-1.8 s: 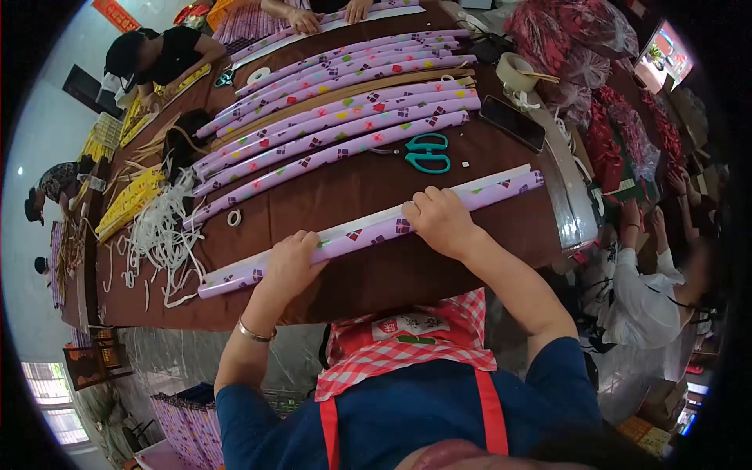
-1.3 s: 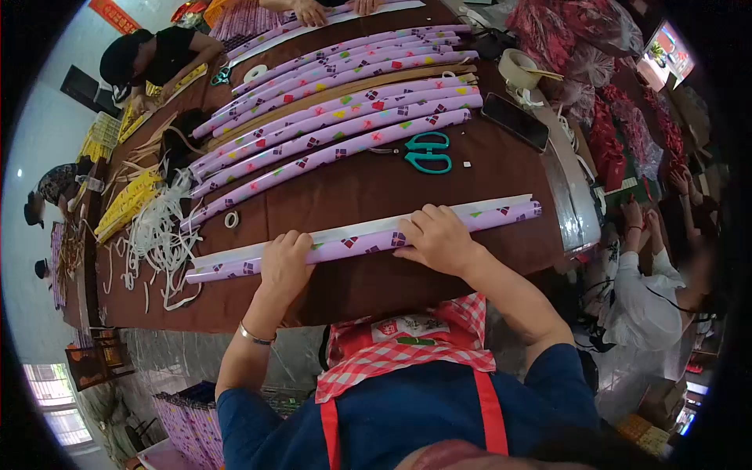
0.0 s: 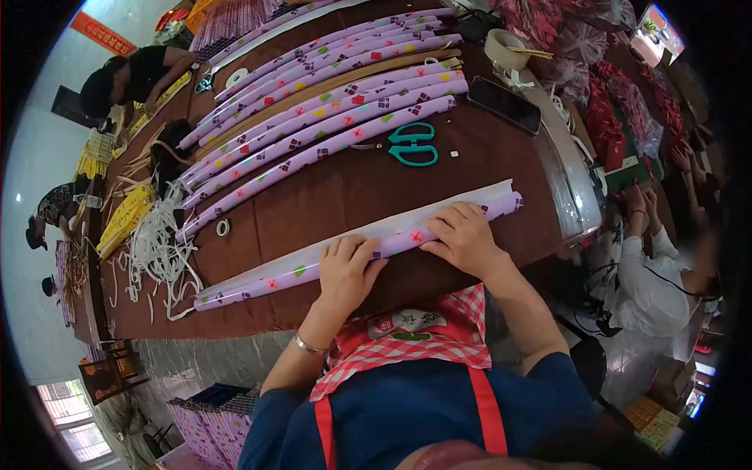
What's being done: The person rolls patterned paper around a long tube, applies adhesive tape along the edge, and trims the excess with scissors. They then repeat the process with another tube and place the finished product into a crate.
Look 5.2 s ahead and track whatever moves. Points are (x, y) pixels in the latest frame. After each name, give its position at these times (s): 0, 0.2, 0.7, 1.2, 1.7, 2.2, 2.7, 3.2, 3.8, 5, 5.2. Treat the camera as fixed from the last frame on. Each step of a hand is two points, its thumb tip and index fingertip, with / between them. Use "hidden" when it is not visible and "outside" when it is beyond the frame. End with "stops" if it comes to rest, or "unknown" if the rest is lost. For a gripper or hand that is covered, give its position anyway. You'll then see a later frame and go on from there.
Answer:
purple gift-patterned paper roll: (358, 250) (360, 249) (376, 247) (340, 255) (334, 257) (338, 258) (349, 256) (358, 250) stops
long tan strip: hidden hidden hidden hidden hidden hidden hidden hidden hidden (378, 58) (368, 91)
left hand: (380, 262)/(374, 242) (389, 258)/(383, 236) (418, 242)/(417, 235) (415, 244)/(415, 238) (415, 243)/(416, 239) (415, 243)/(414, 238) (330, 88)/(330, 86) (347, 84)/(343, 81) (347, 86)/(343, 82) (354, 84)/(349, 84) (365, 112)/(361, 112)
right hand: (427, 248)/(430, 226) (425, 247)/(431, 226) (430, 246)/(432, 224) (454, 229)/(459, 207) unknown

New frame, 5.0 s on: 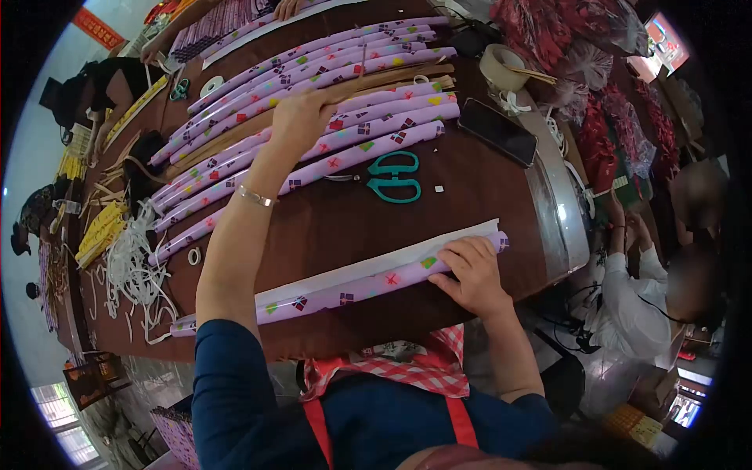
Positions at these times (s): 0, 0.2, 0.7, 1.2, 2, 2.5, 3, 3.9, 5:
purple gift-patterned paper roll: (335, 291) (337, 292) (351, 289) (374, 282) (396, 279) stops
long tan strip: (362, 73) (352, 116) (307, 183) (325, 177) stops
left hand: (333, 106)/(327, 105) (343, 141)/(339, 140) (390, 195)/(393, 186) (482, 217)/(483, 211) (491, 217)/(490, 209) (493, 219)/(490, 212) (491, 218)/(490, 212) stops
right hand: (433, 279)/(442, 256) (433, 277)/(443, 256) (434, 278)/(443, 259) (432, 279)/(442, 256) (434, 278)/(445, 259) (435, 277)/(446, 260) (435, 279)/(446, 258) (459, 272)/(472, 249) (459, 271)/(471, 249)

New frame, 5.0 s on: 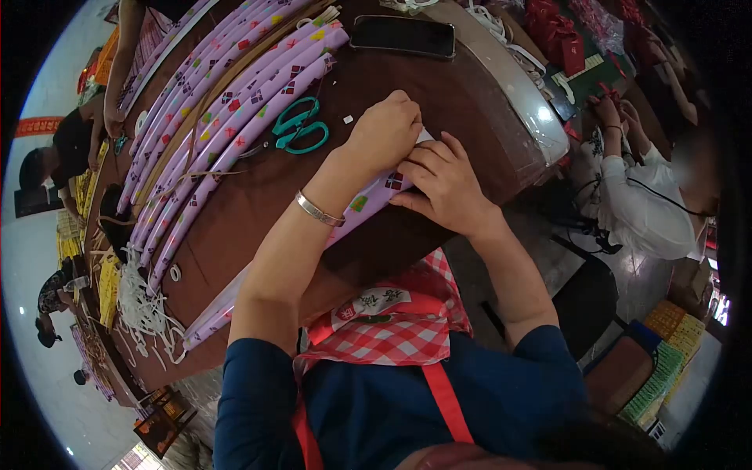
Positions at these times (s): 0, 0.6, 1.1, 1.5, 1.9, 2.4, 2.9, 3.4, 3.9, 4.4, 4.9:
purple gift-patterned paper roll: (329, 235) (330, 236) (335, 231) (329, 235) (333, 233) (332, 234) (277, 253) (293, 247) stops
white tape backing strip: hidden hidden (381, 174) (379, 175) (379, 176) (378, 176) (383, 171) (278, 207) (246, 255) (250, 269) (224, 276)
left hand: (416, 124)/(412, 123) (419, 128)/(411, 126) (421, 118)/(413, 117) (419, 128)/(411, 126) (420, 126)/(416, 124) (420, 125)/(415, 124) (405, 117)/(401, 118) (221, 219)/(219, 222) (183, 283)/(183, 288) (181, 290)/(181, 291) (174, 169)/(172, 164)
right hand: (396, 200)/(402, 171) (396, 200)/(401, 172) (397, 197)/(402, 166) (396, 198)/(402, 166) (396, 197)/(401, 166) (396, 198)/(402, 167) (398, 193)/(402, 166) (398, 177)/(420, 144) (399, 177)/(425, 133) (402, 180)/(422, 143) (382, 196)/(377, 184)

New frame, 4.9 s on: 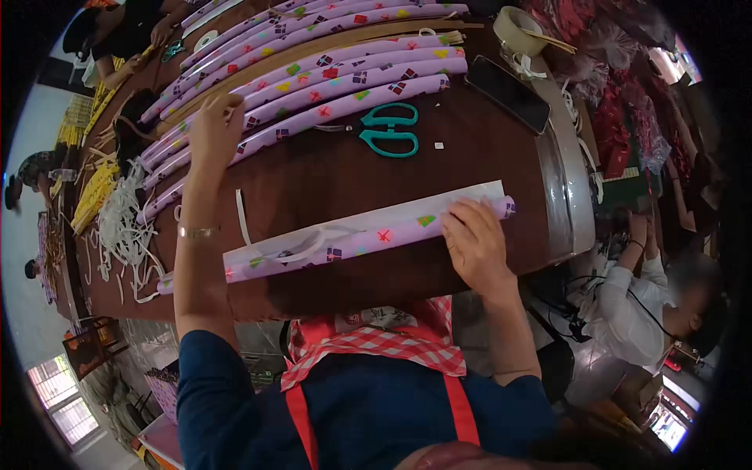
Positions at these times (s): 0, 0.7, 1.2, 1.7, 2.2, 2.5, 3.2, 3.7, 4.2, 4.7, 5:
purple gift-patterned paper roll: (338, 242) (342, 246) (344, 241) (345, 243) (350, 238) (350, 237) (352, 239) (356, 234) (368, 237) stops
long tan strip: (253, 78) outside (331, 165) (319, 191) (302, 193) (302, 208) (301, 216) (308, 224) (308, 215) (301, 211) (301, 212)
left hand: (238, 103)/(237, 98) (261, 4)/(256, 5) (408, 219)/(416, 212) (426, 235)/(427, 221) (399, 222)/(398, 218) (414, 229)/(406, 219) (414, 223)/(405, 226) (396, 223)/(393, 216) (375, 224)/(376, 219) (371, 230)/(373, 225) (374, 229)/(374, 225)
right hand: (446, 229)/(447, 217) (437, 233)/(436, 219) (428, 244)/(445, 213) (456, 228)/(453, 221) (456, 225)/(462, 221) (459, 224)/(463, 222) (464, 219)/(469, 217) (469, 217)/(475, 213) (485, 235)/(491, 231) (445, 244)/(435, 227) (445, 245)/(436, 232)

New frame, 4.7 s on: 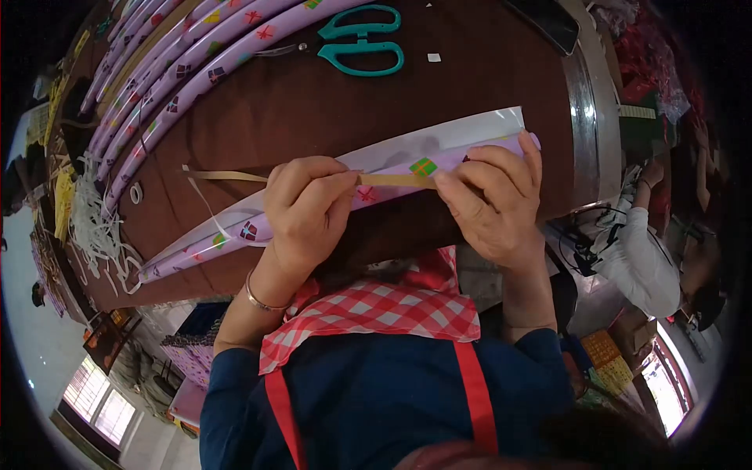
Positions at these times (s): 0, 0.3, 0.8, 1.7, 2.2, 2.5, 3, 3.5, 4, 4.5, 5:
long tan strip: (247, 176) (247, 177) (252, 167) (255, 175) (253, 178) (251, 181) (251, 177) (254, 179) (262, 183) (261, 172) (256, 172)
left hand: (348, 180)/(348, 177) (351, 180)/(349, 178) (356, 176)/(355, 169) (373, 182)/(358, 163) (366, 176)/(355, 164) (357, 170)/(348, 169) (350, 169)/(338, 181) (356, 172)/(365, 153) (359, 178)/(362, 163) (349, 172)/(356, 161) (349, 167)/(352, 162)
right hand: (450, 194)/(437, 177) (450, 197)/(438, 185) (511, 178)/(522, 171) (536, 139)/(547, 159) (531, 153)/(535, 144) (523, 176)/(529, 163) (532, 151)/(541, 158) (554, 153)/(552, 143) (544, 146)/(545, 135) (547, 118)/(545, 108) (540, 113)/(542, 102)

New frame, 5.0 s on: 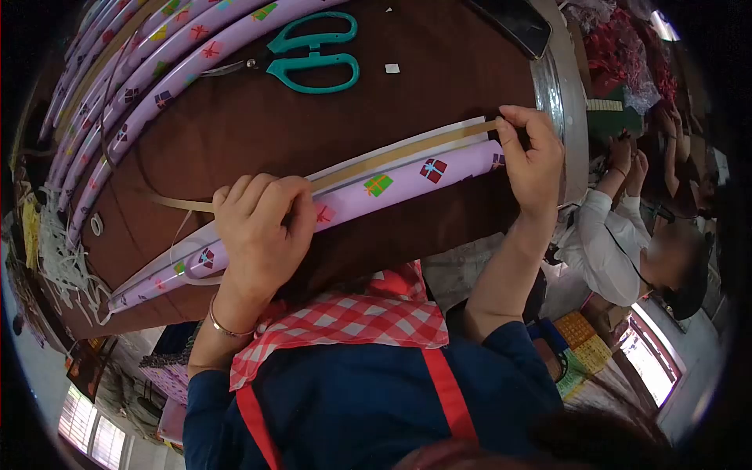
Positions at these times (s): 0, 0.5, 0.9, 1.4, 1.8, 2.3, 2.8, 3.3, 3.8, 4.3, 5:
right hand: (502, 121)/(504, 110) (502, 122)/(503, 110) (501, 123)/(503, 112) (500, 122)/(503, 113) (500, 121)/(502, 113) (500, 122)/(500, 113) (509, 129)/(495, 117) (511, 129)/(496, 118) (509, 151)/(502, 133) (501, 137)/(496, 113) (486, 151)/(483, 132)

